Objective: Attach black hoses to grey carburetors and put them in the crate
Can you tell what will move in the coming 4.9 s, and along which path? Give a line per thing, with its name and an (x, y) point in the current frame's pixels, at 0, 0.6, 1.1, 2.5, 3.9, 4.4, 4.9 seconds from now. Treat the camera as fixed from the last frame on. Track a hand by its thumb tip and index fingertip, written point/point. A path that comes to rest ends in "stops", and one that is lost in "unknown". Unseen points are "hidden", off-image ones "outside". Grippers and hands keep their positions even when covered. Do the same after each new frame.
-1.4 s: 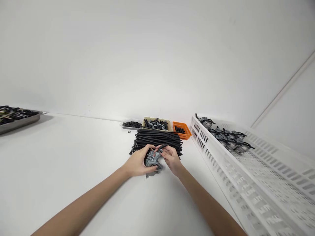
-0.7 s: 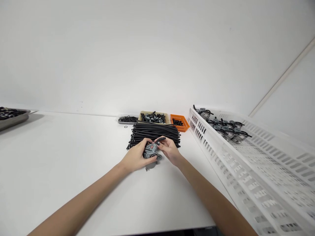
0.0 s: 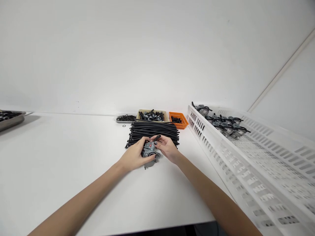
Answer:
right hand: (153, 143)/(152, 139) (157, 144)/(154, 142) (152, 146)/(149, 143) (157, 145)/(159, 143) (155, 146)/(152, 143) (155, 147)/(150, 139) (153, 147)/(151, 143)

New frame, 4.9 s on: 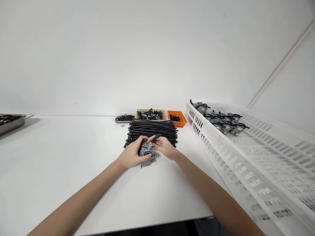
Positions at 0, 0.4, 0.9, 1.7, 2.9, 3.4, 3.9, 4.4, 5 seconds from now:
grey carburetor: (147, 151) (147, 151) (147, 151) (148, 152) (149, 158) (150, 163) (149, 162) (135, 143) (126, 139)
metal cap with black rubber elbow: (153, 140) (156, 139) (154, 138) (154, 139) (152, 137) (156, 143) (155, 142) (132, 125) (120, 123)
long black hose: hidden hidden hidden hidden hidden hidden hidden (182, 115) (175, 131)
left hand: (151, 154)/(150, 141) (152, 154)/(149, 141) (152, 154)/(150, 141) (152, 155)/(150, 142) (143, 141)/(156, 147) (146, 143)/(159, 153) (146, 143)/(158, 154) (127, 131)/(138, 132) (118, 129)/(127, 130)
right hand: (150, 146)/(148, 142) (153, 140)/(152, 139) (149, 141)/(157, 142) (152, 144)/(152, 141) (156, 132)/(154, 132) (156, 134)/(155, 134) (157, 132)/(154, 133) (180, 124)/(179, 114) (170, 126)/(171, 132)

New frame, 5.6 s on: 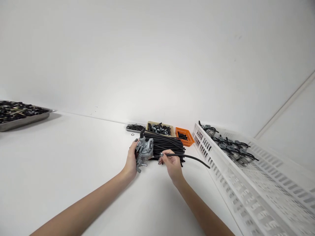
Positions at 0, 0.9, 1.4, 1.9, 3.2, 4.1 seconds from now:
grey carburetor: (144, 151) (144, 152) (148, 153) (150, 156) (151, 164) (149, 153)
metal cap with black rubber elbow: (142, 134) (142, 135) (145, 137) (150, 139) (155, 145) (154, 140)
long black hose: (185, 156) (186, 161) (173, 144) (165, 139) (142, 147) (152, 158)
left hand: (138, 140)/(143, 143) (139, 141)/(145, 145) (143, 142)/(151, 142) (146, 143)/(152, 144) (147, 147)/(150, 151) (153, 150)/(148, 143)
right hand: (162, 152)/(163, 154) (158, 156)/(160, 159) (161, 154)/(165, 151) (159, 157)/(164, 146) (163, 169)/(155, 151) (166, 151)/(165, 150)

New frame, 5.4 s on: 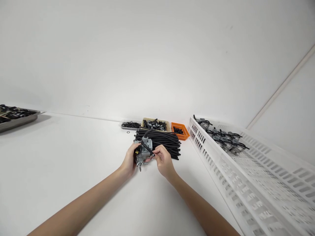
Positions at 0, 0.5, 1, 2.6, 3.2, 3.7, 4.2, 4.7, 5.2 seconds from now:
grey carburetor: (144, 151) (144, 151) (144, 151) (235, 77) (214, 125) (213, 126) (213, 127) (211, 125) (211, 125)
metal cap with black rubber elbow: (146, 135) (147, 133) (147, 133) (257, 60) hidden hidden hidden hidden hidden
long black hose: (147, 147) (147, 146) (146, 146) (236, 70) hidden hidden hidden hidden hidden
left hand: (142, 144)/(144, 146) (141, 141)/(146, 142) (147, 147)/(145, 144) (148, 157)/(155, 156) (144, 155)/(152, 154) (146, 157)/(151, 155) (147, 154)/(151, 155) (145, 150)/(150, 150) (142, 146)/(146, 145)
right hand: (155, 154)/(154, 154) (153, 153)/(156, 150) (152, 153)/(154, 142) (231, 82)/(256, 72) (216, 128)/(214, 120) (213, 125)/(214, 119) (216, 130)/(219, 120) (209, 118)/(211, 108) (158, 143)/(157, 143)

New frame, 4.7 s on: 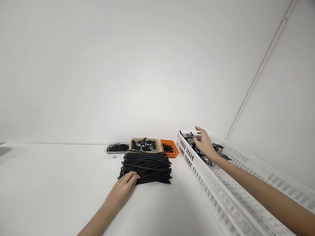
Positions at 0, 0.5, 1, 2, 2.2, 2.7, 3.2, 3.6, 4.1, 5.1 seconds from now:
left hand: (135, 181)/(140, 179) (131, 175)/(136, 173) (128, 175)/(131, 173) (132, 191)/(126, 168) (134, 191)/(126, 167) unknown
right hand: (194, 137)/(195, 128) (148, 169)/(147, 169) (157, 174)/(155, 171) (151, 188)/(158, 168) (150, 190)/(158, 168) unknown

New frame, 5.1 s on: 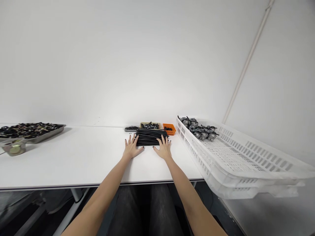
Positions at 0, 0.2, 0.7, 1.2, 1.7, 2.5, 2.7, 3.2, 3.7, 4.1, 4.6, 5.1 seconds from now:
grey carburetor: hidden hidden hidden (101, 137) (101, 137) (101, 137) (101, 137) (101, 137) (103, 142) (114, 144) (147, 154) (151, 144)
metal cap with black rubber elbow: hidden hidden hidden hidden hidden (148, 124) (149, 121) (155, 138) (154, 140) (154, 140) (153, 138) (154, 137)
left hand: (143, 146)/(138, 135) (143, 146)/(138, 135) (143, 146)/(138, 135) (142, 147)/(138, 135) (142, 147)/(139, 135) (142, 151)/(139, 137) (142, 150)/(138, 136) (124, 143)/(125, 136) (96, 144)/(97, 141) (108, 148)/(107, 150) (151, 149)/(149, 150) (153, 148)/(152, 140)
right hand: (154, 146)/(157, 139) (154, 146)/(158, 138) (154, 146)/(158, 138) (155, 146)/(157, 138) (156, 145)/(155, 139) (148, 125)/(147, 125) (149, 123)/(149, 123) (154, 138)/(154, 138) (155, 140)/(153, 140) (153, 141)/(152, 140) (154, 139)/(154, 139) (154, 138)/(153, 138)

